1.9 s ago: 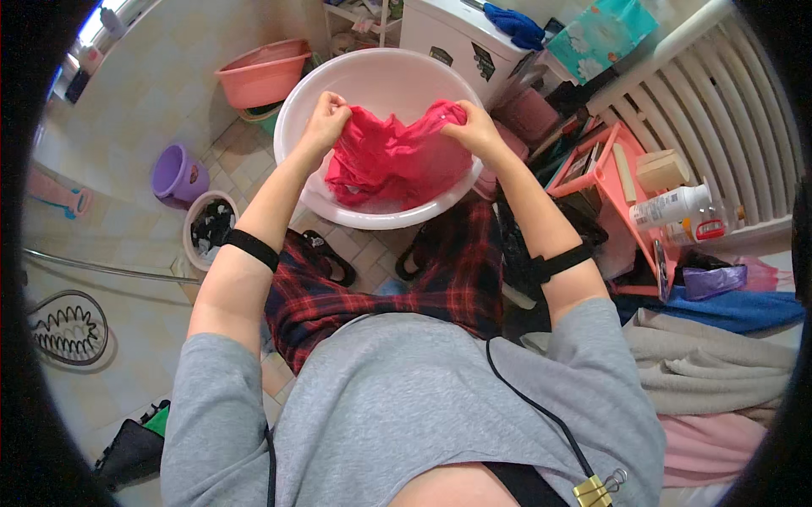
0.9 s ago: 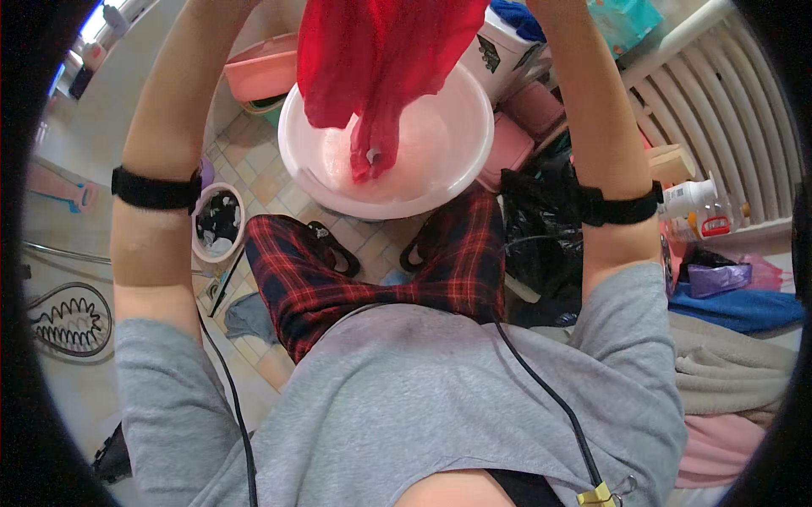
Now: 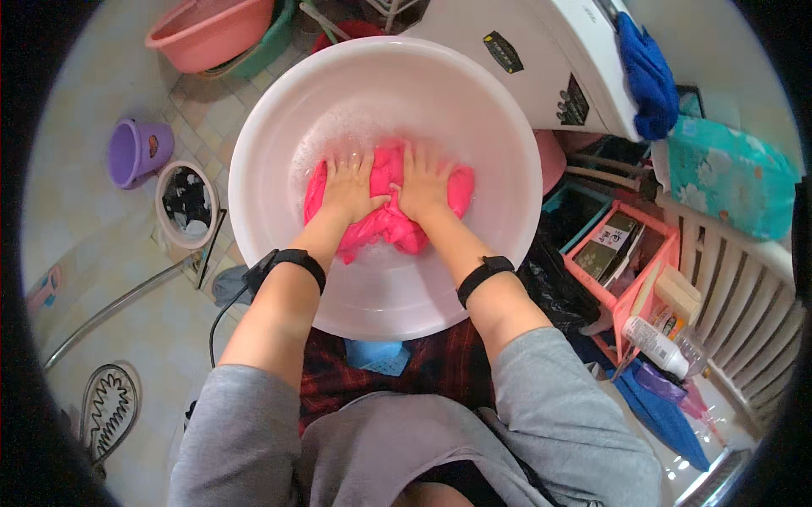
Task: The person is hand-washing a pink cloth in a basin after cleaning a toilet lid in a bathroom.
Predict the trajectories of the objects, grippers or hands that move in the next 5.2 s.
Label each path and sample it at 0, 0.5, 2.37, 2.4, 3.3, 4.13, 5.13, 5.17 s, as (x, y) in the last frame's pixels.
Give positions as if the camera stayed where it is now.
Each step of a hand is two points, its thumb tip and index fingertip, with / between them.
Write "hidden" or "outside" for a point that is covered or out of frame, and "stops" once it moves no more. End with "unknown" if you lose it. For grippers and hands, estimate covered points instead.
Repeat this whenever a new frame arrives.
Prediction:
pink cloth: (387, 200) (380, 208) (408, 268) (421, 295) (459, 279) (386, 224) (380, 244) (377, 245)
left hand: (384, 198)/(367, 149) (358, 190)/(351, 163) (204, 274)/(264, 284) (226, 289)/(308, 330) (380, 200)/(440, 194) (276, 151)/(340, 121) (303, 180)/(376, 159) (301, 181)/(374, 161)
right hand: (393, 183)/(408, 143) (397, 189)/(405, 159) (527, 251)/(494, 193) (498, 272)/(479, 207) (531, 294)/(592, 202) (492, 309)/(475, 232) (452, 230)/(408, 237) (443, 230)/(400, 240)

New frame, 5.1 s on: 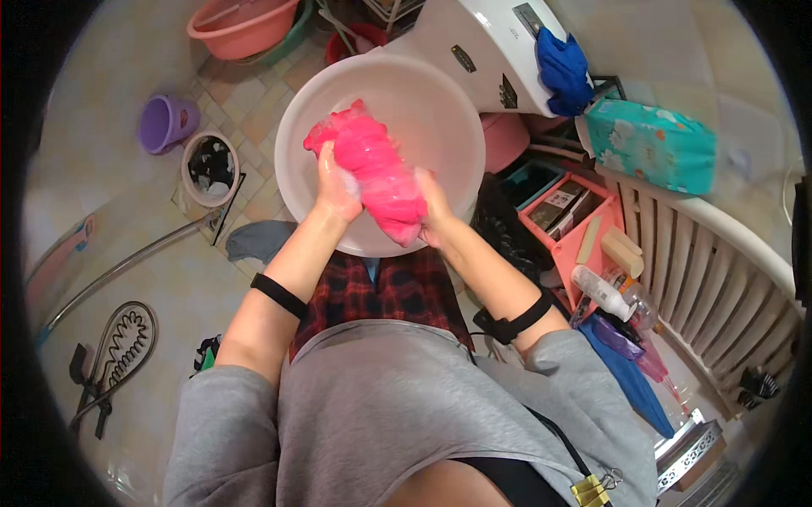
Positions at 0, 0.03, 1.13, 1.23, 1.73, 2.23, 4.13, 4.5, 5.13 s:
pink cloth: (373, 171) (372, 171) (367, 210) (363, 217) (367, 197) (372, 205) (342, 194) (304, 217) (278, 231)
smartphone in purple case: (581, 312) (581, 312) (581, 312) (581, 312) (581, 312) (581, 312) (581, 312) (581, 312) (579, 286)
left hand: (334, 134)/(374, 125) (334, 134)/(373, 126) (388, 175)/(400, 184) (389, 180)/(392, 182) (391, 199)/(372, 155) (401, 189)/(392, 160) (349, 134)/(376, 143) (342, 154)/(337, 137) (293, 166)/(296, 161)
right hand: (414, 165)/(390, 170) (409, 166)/(385, 172) (393, 115)/(370, 124) (366, 137)/(369, 140) (373, 142)/(371, 146) (389, 142)/(377, 150) (456, 320)/(460, 311) (560, 327)/(573, 330) (565, 287)/(581, 284)

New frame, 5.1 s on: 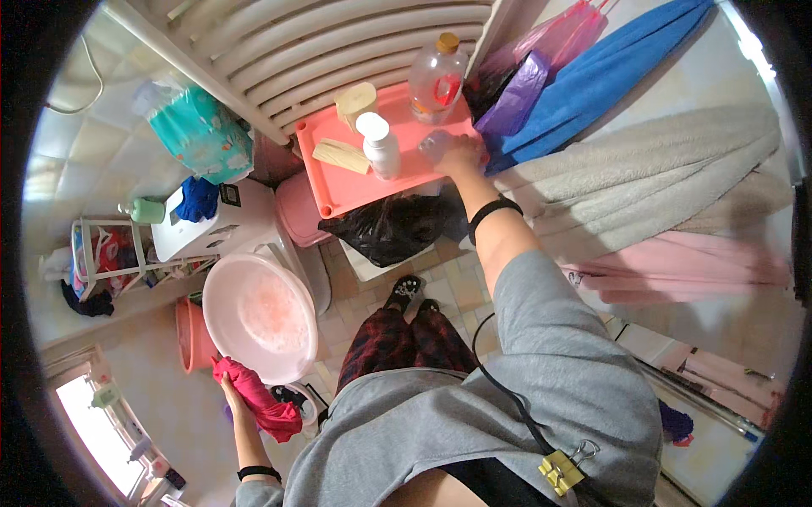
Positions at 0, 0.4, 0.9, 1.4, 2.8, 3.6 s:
pink cloth: (259, 399) (266, 383) (306, 359) (398, 384) (655, 300) (671, 137)
smartphone in purple case: (444, 148) (454, 166) (535, 326) (597, 354) (725, 146) (710, 95)
left hand: (218, 374)/(233, 368) (235, 357)/(237, 350) (311, 325)/(307, 313) (413, 357)/(396, 341) (660, 285)/(649, 277) (671, 111)/(658, 108)
right hand: (437, 169)/(450, 141) (434, 189)/(451, 169) (528, 347)/(537, 327) (592, 361)/(595, 355) (724, 147)/(721, 139) (707, 100)/(712, 95)

